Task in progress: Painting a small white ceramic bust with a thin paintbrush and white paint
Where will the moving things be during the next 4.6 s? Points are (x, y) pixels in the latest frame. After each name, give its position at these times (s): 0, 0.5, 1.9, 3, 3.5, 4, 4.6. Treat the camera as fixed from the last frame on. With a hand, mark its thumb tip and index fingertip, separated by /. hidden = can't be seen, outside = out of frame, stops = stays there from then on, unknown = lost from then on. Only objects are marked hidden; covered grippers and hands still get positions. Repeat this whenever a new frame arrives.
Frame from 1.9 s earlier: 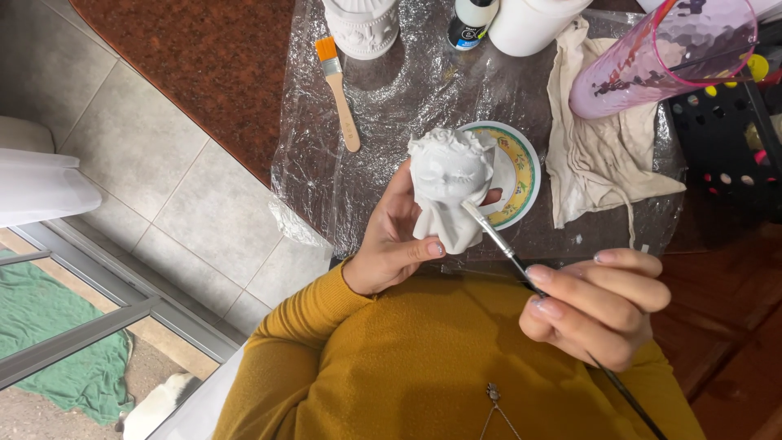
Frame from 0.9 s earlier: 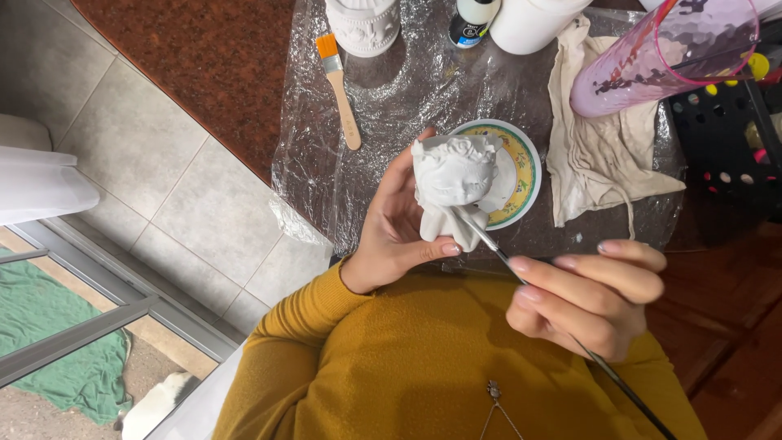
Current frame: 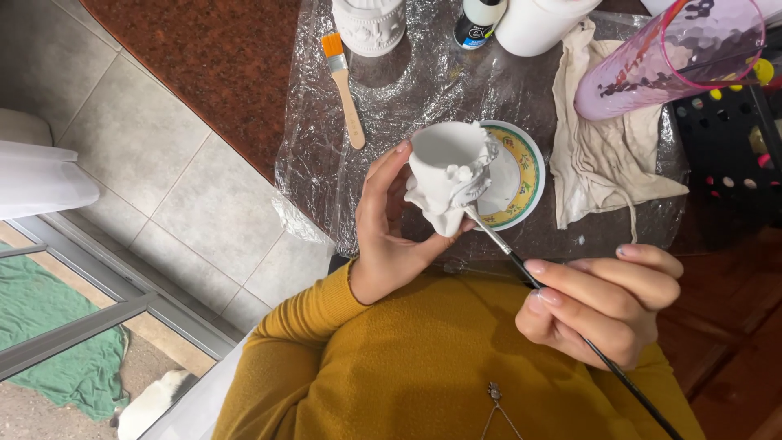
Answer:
small white ceramic bust: (448, 175) (441, 167) (442, 166) (423, 164) (437, 173) stops
thin black-handled paintbrush: (572, 323) (560, 320) (555, 318) (635, 208) (615, 307) (564, 317) (536, 308)
left hand: (467, 225)/(403, 149) (461, 212)/(400, 149) (464, 215)/(399, 147) (452, 214)/(382, 135) (462, 226)/(395, 147) (461, 211)/(395, 152) (455, 208)/(400, 160)
right hand: (546, 293)/(554, 300) (532, 287)/(537, 293) (525, 281)/(532, 286) (565, 173)/(569, 177) (575, 279)/(585, 264) (520, 277)/(523, 266) (504, 271)/(502, 261)

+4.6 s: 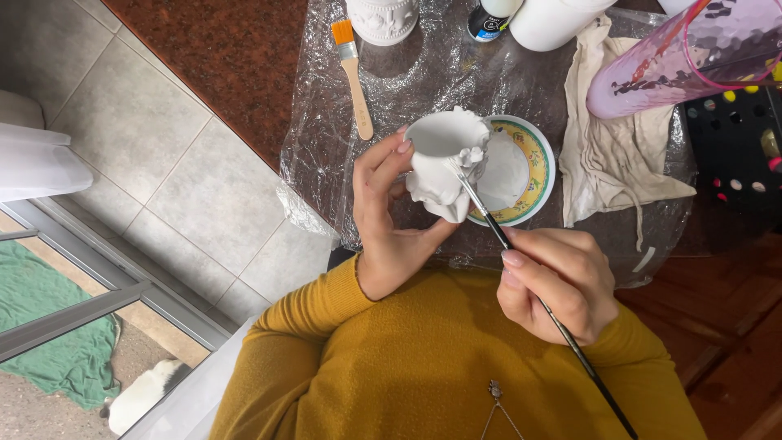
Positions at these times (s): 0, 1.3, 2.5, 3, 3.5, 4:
thin black-handled paintbrush: (546, 307) (566, 309) (585, 315) (587, 316) (597, 320) (629, 266)
left hand: (463, 203)/(411, 152) (468, 203)/(408, 147) (459, 206)/(415, 163) (458, 205)/(414, 164) (454, 199)/(420, 179) (454, 207)/(415, 169)
right hand: (513, 268)/(513, 258) (536, 276)/(535, 268) (557, 288)/(556, 278) (563, 291)/(561, 279) (577, 297)/(573, 287) (612, 259)/(608, 242)

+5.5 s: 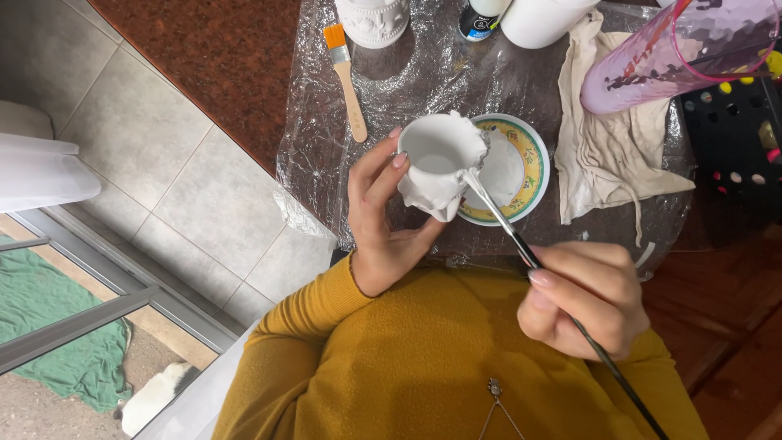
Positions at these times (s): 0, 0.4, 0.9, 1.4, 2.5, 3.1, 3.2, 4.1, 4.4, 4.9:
small white ceramic bust: (440, 163) (435, 163) (434, 164) (436, 165) (446, 137) (464, 150) (465, 152) (466, 186) (468, 189) (472, 191)
thin black-handled paintbrush: (569, 312) (569, 311) (538, 302) (552, 299) (658, 224) (679, 166) (677, 157) (637, 372) (637, 375) (649, 378)
left hand: (447, 201)/(400, 162) (452, 205)/(398, 157) (455, 206)/(400, 154) (455, 203)/(399, 151) (416, 169)/(438, 157) (422, 163)/(469, 179) (415, 156)/(466, 184) (453, 224)/(469, 245) (449, 207)/(470, 247) (455, 207)/(472, 253)
right hand: (544, 282)/(545, 277) (539, 279)/(539, 270) (507, 272)/(508, 261) (520, 267)/(522, 254) (680, 254)/(666, 228) (639, 168)/(635, 155) (692, 154)/(687, 145) (608, 350)/(631, 346) (596, 345)/(613, 337) (607, 350)/(632, 337)

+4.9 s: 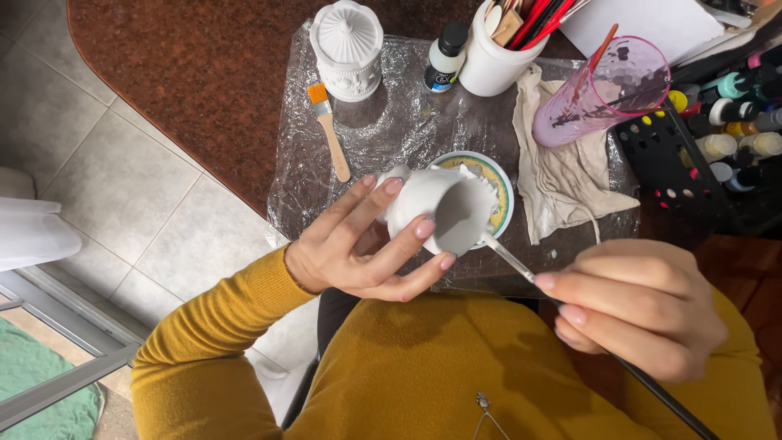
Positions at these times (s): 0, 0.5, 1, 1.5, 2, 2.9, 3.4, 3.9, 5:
small white ceramic bust: (442, 209) (450, 227) (449, 229) (421, 238) (377, 204) (431, 260) (435, 270) (420, 227) (430, 222)
thin black-handled paintbrush: (599, 341) (682, 280) (712, 276) (663, 278) (518, 183) (583, 325) (583, 326) (548, 339) (564, 326)
left hand: (430, 226)/(447, 257) (446, 237)/(444, 282) (434, 248)/(431, 291) (428, 219)/(387, 280) (409, 251)/(338, 182) (420, 274)/(391, 263) (391, 286)/(390, 248) (443, 268)/(377, 218) (448, 263)/(390, 209)
right hand: (564, 324)/(581, 310) (652, 288)/(632, 266) (689, 286)/(661, 261) (694, 285)/(671, 274) (471, 184)/(477, 184) (590, 334)/(594, 319) (584, 325)/(567, 320) (537, 338)/(536, 324) (536, 305)/(524, 288)

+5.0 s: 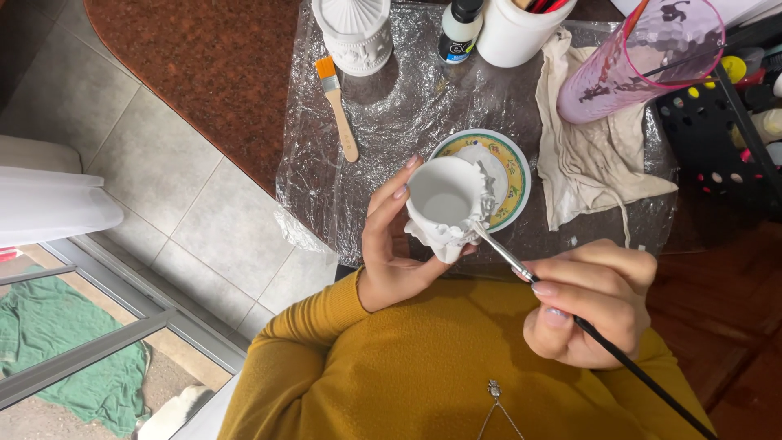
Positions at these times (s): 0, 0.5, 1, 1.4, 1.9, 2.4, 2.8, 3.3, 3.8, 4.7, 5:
small white ceramic bust: (447, 205) (448, 206) (447, 207) (446, 209) (444, 207) (447, 211) (455, 220) (457, 220) (485, 236) stops
thin black-handled paintbrush: (591, 331) (594, 320) (596, 326) (593, 329) (599, 324) (625, 302) (643, 314) (646, 309) (681, 264) (678, 291) (684, 291)
left hand: (466, 249)/(402, 191) (462, 247)/(403, 193) (465, 249)/(403, 196) (463, 249)/(403, 198) (462, 250)/(400, 192) (456, 249)/(404, 200) (453, 253)/(410, 215) (452, 253)/(416, 216) (441, 242)/(460, 261) (437, 238)/(459, 257) (435, 240)/(458, 257)
right hand: (561, 307)/(549, 284) (560, 300)/(544, 278) (557, 291)/(547, 275) (562, 302)/(549, 284) (562, 293)/(547, 275) (613, 293)/(598, 269) (616, 303)/(589, 280) (619, 294)/(592, 273) (643, 270)/(610, 254) (610, 279)/(590, 261) (635, 285)/(615, 261)

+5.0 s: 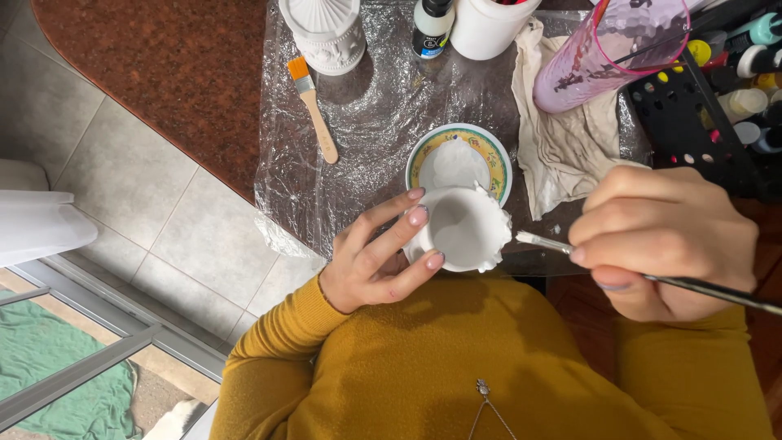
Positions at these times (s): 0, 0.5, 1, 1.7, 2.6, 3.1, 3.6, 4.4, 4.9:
small white ceramic bust: (459, 227) (459, 227) (458, 230) (459, 234) (402, 216) (417, 225) (434, 249) stops
thin black-handled paintbrush: (654, 275) (644, 294) (646, 288) (650, 231) (515, 142) (527, 129) (615, 221) (609, 211) (611, 211)
left hand: (413, 239)/(436, 255) (408, 236)/(432, 257) (419, 239)/(432, 258) (421, 245)/(433, 262) (394, 236)/(370, 243) (398, 246)/(394, 254) (401, 257)/(402, 275) stops
right hand: (606, 273)/(586, 249) (581, 289)/(559, 262) (590, 285)/(569, 261) (622, 229)/(589, 215) (461, 143)/(464, 151) (474, 146)/(475, 151) (584, 229)/(560, 220) (574, 216)/(552, 208) (577, 214)/(553, 210)

